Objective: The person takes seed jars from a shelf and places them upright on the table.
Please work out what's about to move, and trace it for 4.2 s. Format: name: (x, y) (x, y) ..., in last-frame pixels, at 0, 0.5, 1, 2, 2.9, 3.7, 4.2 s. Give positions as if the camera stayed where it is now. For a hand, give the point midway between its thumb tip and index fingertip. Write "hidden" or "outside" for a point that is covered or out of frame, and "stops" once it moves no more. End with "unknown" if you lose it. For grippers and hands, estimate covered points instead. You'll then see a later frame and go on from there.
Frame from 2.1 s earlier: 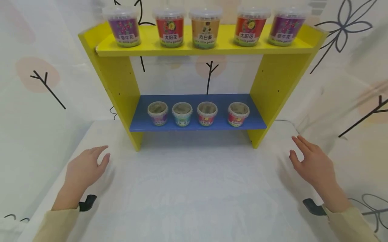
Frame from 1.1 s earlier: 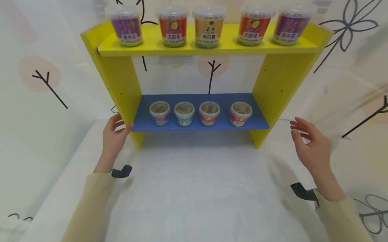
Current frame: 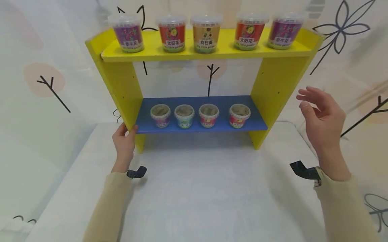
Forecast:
purple seed jar: (285, 32) (285, 32) (285, 32) (286, 31) (290, 32) (305, 43) (297, 68)
right hand: (312, 93) (317, 70) (315, 43) (300, 19) (304, 21) (322, 32) (313, 62)

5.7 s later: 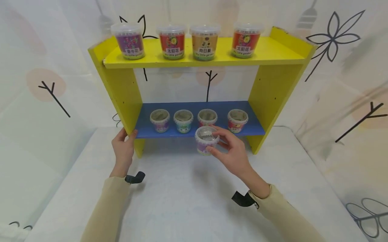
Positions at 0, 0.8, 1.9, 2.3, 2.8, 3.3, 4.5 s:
purple seed jar: (207, 141) (187, 150) (166, 157) (159, 158) stops
right hand: (216, 142) (195, 148) (171, 155) (165, 156) (165, 157) (166, 157) (228, 93)

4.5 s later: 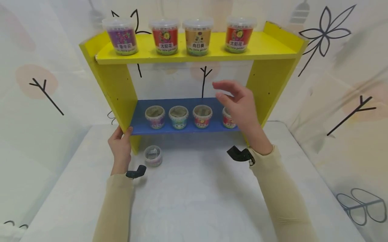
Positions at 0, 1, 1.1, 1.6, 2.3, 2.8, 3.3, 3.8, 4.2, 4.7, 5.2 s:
red seed jar: (239, 36) (239, 36) (239, 36) (239, 36) (245, 34) (250, 37) (245, 53) (231, 75) (218, 95) (203, 116) (191, 135)
right hand: (222, 89) (270, 20) (268, 19) (257, 21) (261, 26) (267, 28) (263, 45) (248, 69) (231, 92) (215, 117) (204, 137)

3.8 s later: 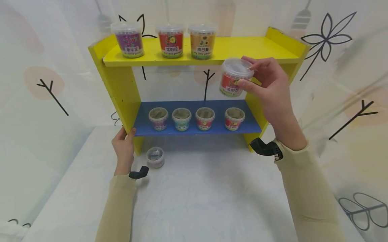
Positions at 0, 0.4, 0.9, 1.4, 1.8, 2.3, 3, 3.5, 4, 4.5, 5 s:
red seed jar: (235, 78) (222, 98) (206, 118) (194, 136) (188, 147) (184, 153) (181, 155) stops
right hand: (251, 73) (234, 95) (218, 118) (206, 139) (198, 151) (194, 155) (190, 158) (189, 158) (189, 153) (191, 146) (198, 135)

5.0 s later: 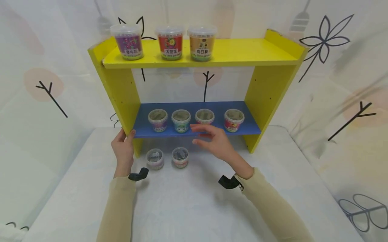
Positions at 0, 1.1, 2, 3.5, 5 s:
orange-yellow seed jar: (202, 44) (202, 44) (202, 44) (207, 44) (217, 68)
right hand: (198, 136) (218, 97) (234, 53) (218, 37) (233, 65)

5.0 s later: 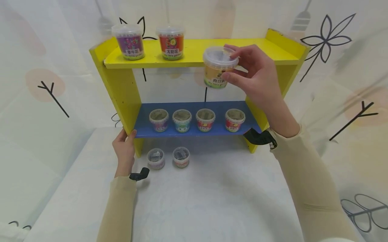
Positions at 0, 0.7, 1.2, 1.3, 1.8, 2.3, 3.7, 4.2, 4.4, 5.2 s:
orange-yellow seed jar: (218, 68) (219, 94) (218, 110) (216, 115) (215, 128) (212, 138) (205, 154) stops
right hand: (234, 65) (232, 92) (229, 110) (228, 114) (225, 129) (222, 140) (213, 155) (213, 157) (213, 156) (214, 150)

